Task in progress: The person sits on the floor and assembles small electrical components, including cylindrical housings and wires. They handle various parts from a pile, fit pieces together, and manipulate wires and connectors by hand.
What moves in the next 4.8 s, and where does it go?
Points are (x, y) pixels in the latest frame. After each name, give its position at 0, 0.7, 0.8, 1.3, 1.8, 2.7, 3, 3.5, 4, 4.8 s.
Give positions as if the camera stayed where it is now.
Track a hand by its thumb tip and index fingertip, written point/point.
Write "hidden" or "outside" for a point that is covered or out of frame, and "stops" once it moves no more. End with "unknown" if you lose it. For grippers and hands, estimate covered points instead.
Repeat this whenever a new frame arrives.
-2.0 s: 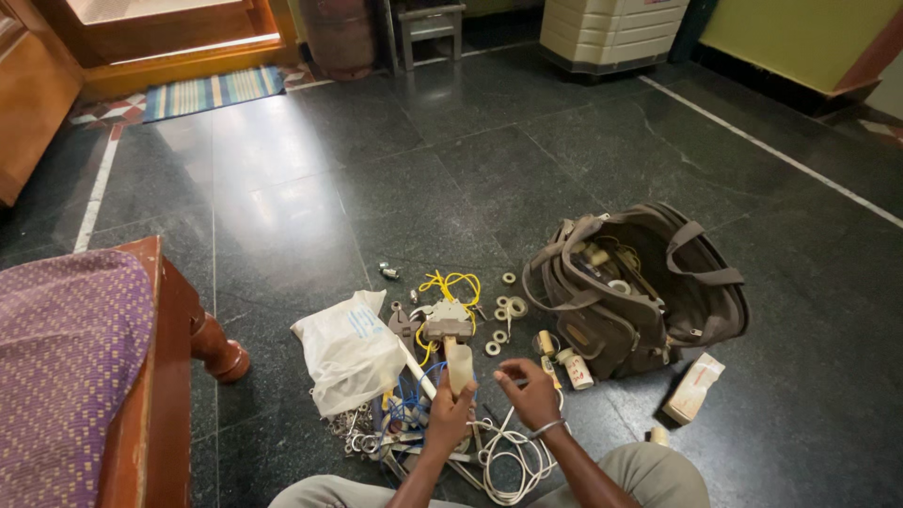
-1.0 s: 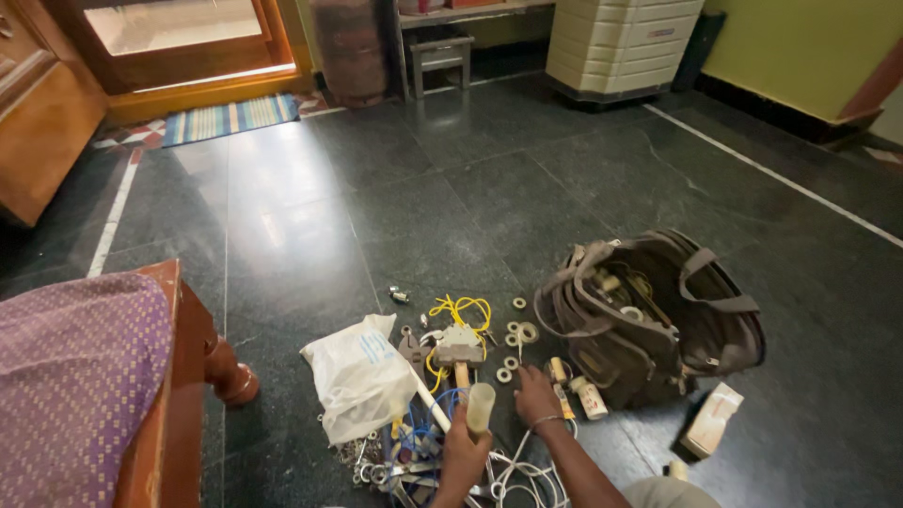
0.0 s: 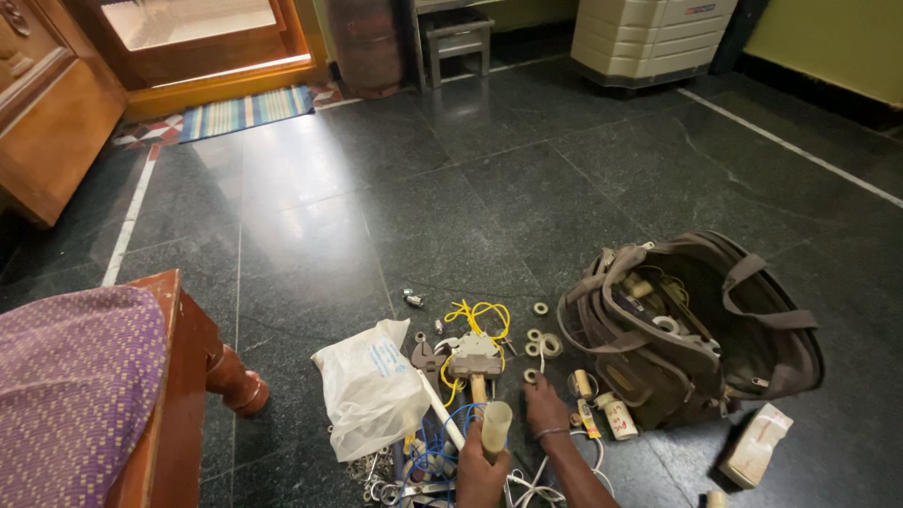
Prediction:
translucent plastic tube container: (495, 428) (498, 427) (499, 426) (500, 429) (525, 448) (526, 468) (527, 470) stops
small white tape roll: hidden (545, 380) (548, 379) (549, 372) (540, 449) (549, 469) stops
left hand: (505, 449)/(493, 423) (506, 447)/(488, 417) (506, 448)/(491, 423) (506, 450)/(492, 425) (527, 473)/(517, 439) (532, 486)/(522, 461) (530, 489)/(518, 463) (531, 489)/(519, 462) (535, 495)/(526, 466) (538, 495)/(529, 463)
right hand: (529, 396)/(522, 385) (557, 359)/(543, 360) (553, 360)/(543, 364) (547, 366)/(551, 357) (536, 459)/(543, 426) (541, 482)/(534, 451) (544, 484)/(536, 455) (544, 485)/(539, 447) (541, 484)/(538, 448) (540, 484)/(544, 456)

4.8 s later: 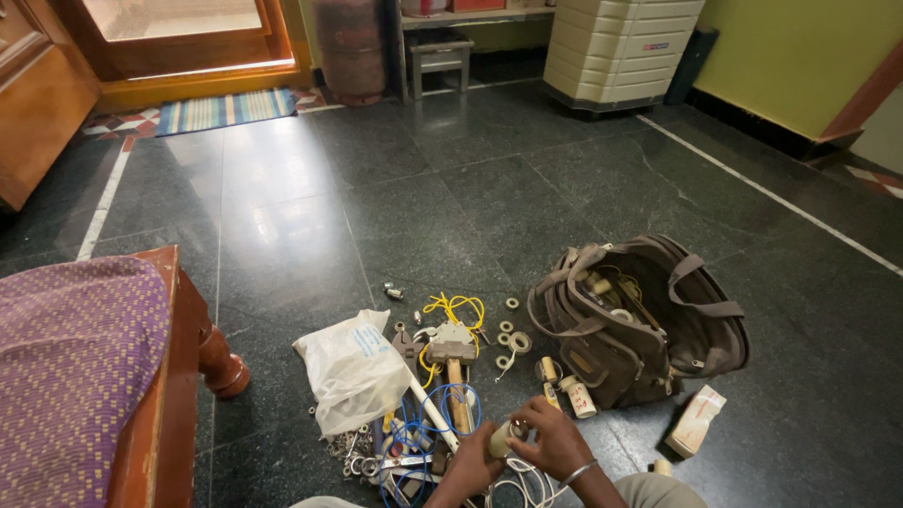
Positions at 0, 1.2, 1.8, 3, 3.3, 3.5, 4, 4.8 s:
translucent plastic tube container: (502, 440) (504, 436) (504, 438) (504, 438) (505, 438) (504, 433) (496, 406) (498, 419)
left hand: (507, 461)/(500, 434) (507, 459)/(500, 440) (507, 455)/(498, 432) (495, 450)/(500, 428) (497, 449)/(503, 428) (503, 446)/(500, 425) (499, 427)/(493, 409) (500, 439)/(489, 417)
right hand: (510, 444)/(514, 420) (508, 450)/(522, 421) (504, 456)/(510, 439) (506, 455)/(506, 445) (504, 457)/(506, 448) (505, 452)/(508, 441) (513, 423)/(518, 390) (499, 451)/(502, 426)

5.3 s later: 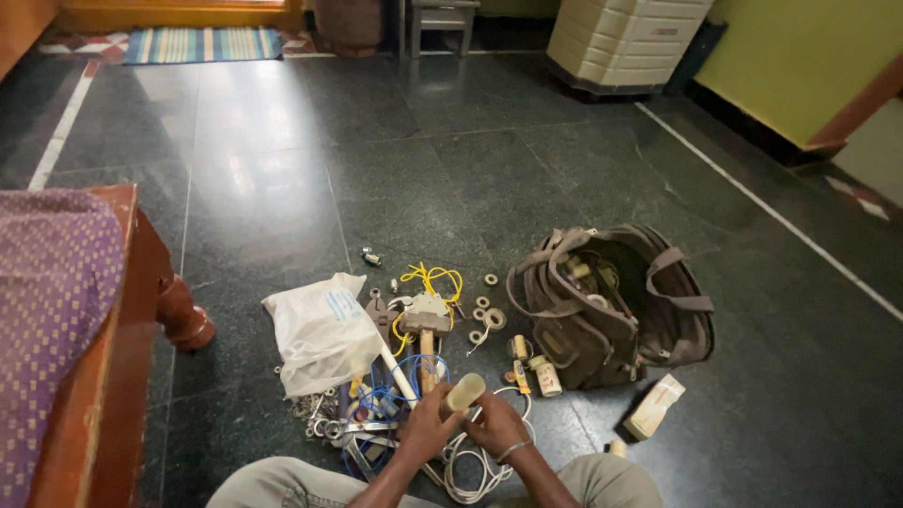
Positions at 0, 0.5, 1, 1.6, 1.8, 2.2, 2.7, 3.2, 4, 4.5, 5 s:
translucent plastic tube container: (464, 394) (466, 396) (466, 396) (467, 394) (468, 394) (468, 395) (469, 393) (466, 399) (458, 391) (441, 376) (443, 373)
left hand: (463, 413)/(452, 389) (466, 415)/(455, 395) (466, 414)/(457, 392) (465, 412)/(457, 392) (466, 411)/(458, 390) (467, 411)/(457, 390) (466, 410)/(458, 389) (463, 419)/(455, 396) (459, 407)/(448, 383) (448, 394)/(436, 376) (450, 388)/(439, 375)
right hand: (463, 425)/(465, 399) (465, 424)/(469, 402) (464, 423)/(469, 406) (463, 421)/(466, 400) (462, 421)/(466, 402) (463, 421)/(468, 401) (463, 419)/(468, 401) (460, 423)/(466, 404) (458, 403)/(461, 391) (493, 373)/(495, 358) (474, 355)/(473, 341)

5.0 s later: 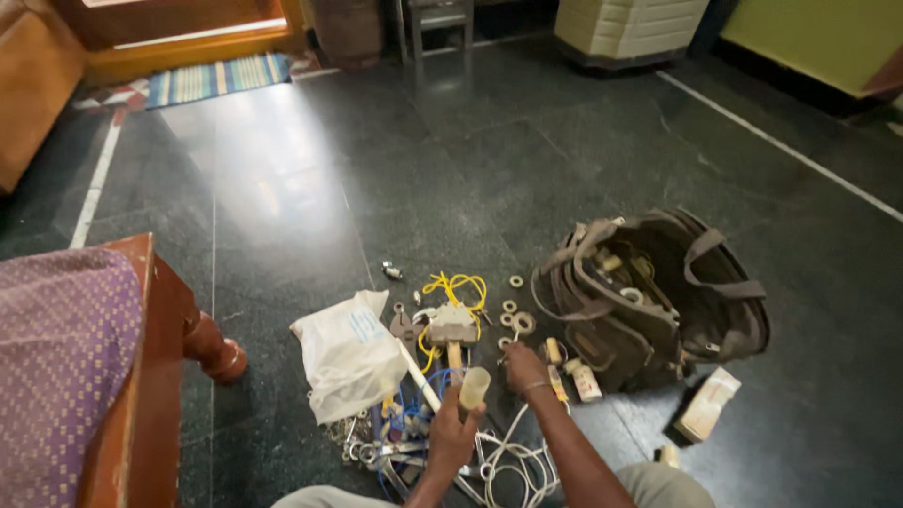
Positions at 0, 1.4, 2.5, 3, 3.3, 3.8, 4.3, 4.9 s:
translucent plastic tube container: (473, 388) (478, 391) (486, 404) (491, 405) stops
small white tape roll: (505, 344) (500, 342) (503, 401) (509, 401) (510, 403) (513, 405) (515, 408) (506, 408)
left hand: (481, 403)/(469, 390) (485, 405)/(469, 386) (493, 418)/(473, 397) stops
right hand: (506, 361)/(503, 346) (499, 340)/(503, 330) (499, 407)/(508, 379) (501, 406)/(509, 380) (499, 407)/(510, 383) (498, 408)/(508, 387) (498, 411)/(507, 390) (503, 411)/(501, 390)

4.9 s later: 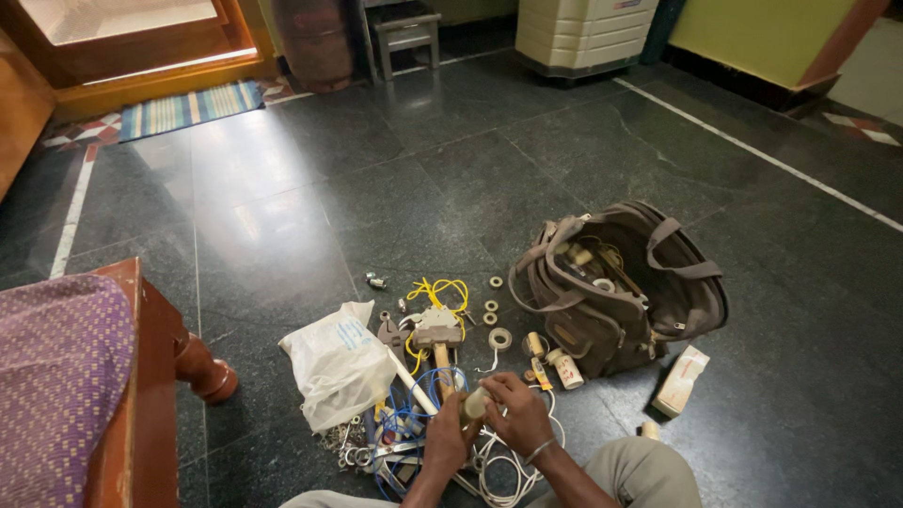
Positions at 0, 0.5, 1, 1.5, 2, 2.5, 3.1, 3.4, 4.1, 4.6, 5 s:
translucent plastic tube container: (477, 404) (475, 405) (477, 408) (479, 409) (480, 406) (476, 401) (478, 400) (490, 412) (516, 453) (540, 481) (533, 399)
left hand: (481, 416)/(465, 395) (479, 418)/(467, 395) (480, 421)/(468, 397) (482, 424)/(469, 400) (483, 426)/(469, 399) (479, 424)/(471, 402) (480, 422)/(466, 394) (486, 438)/(472, 413) (517, 481)/(497, 458) outside/(513, 482) (553, 427)/(527, 401)
right hand: (486, 402)/(482, 383) (481, 404)/(478, 385) (478, 410)/(480, 385) (482, 417)/(483, 389) (476, 414)/(480, 382) (478, 412)/(483, 389) (476, 416)/(484, 376) (472, 437)/(482, 416) (513, 490)/(530, 469) outside/(550, 505) (625, 345)/(591, 332)

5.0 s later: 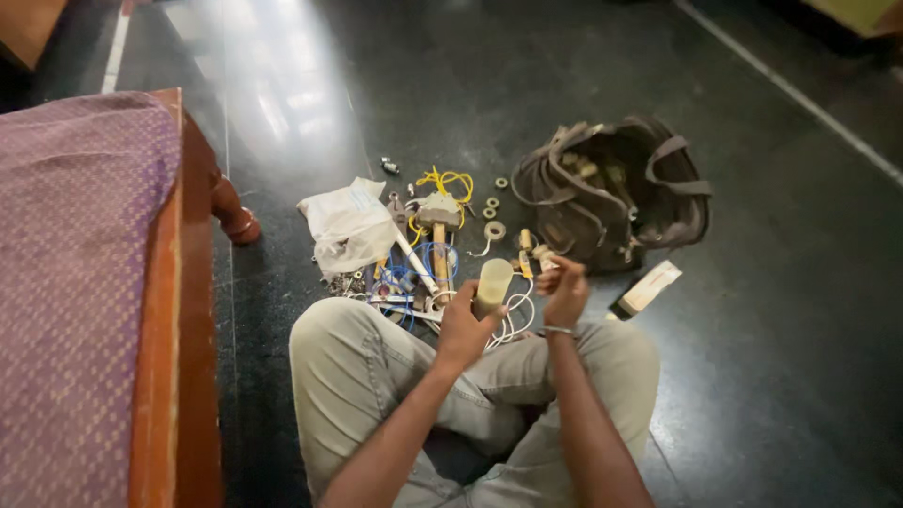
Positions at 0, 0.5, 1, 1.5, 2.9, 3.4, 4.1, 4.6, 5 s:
translucent plastic tube container: (492, 286) (446, 276) (448, 292) (446, 291) (451, 310) (450, 300) stops
small white tape roll: (488, 213) (488, 213) (467, 235) hidden (472, 264) (466, 244) (466, 239) (459, 235) (457, 238)
left hand: (504, 308)/(488, 289) (451, 290)/(445, 273) (457, 302)/(447, 290) (453, 299)/(445, 286) (449, 325)/(444, 309) (452, 320)/(445, 304) stops
right hand: (572, 264)/(549, 258) (488, 249)/(491, 249) (461, 275)/(462, 253) (459, 270)/(457, 268) (468, 302)/(472, 289) (457, 295)/(464, 277) (462, 293)/(468, 273) (455, 295)/(461, 272) (453, 297)/(459, 275)

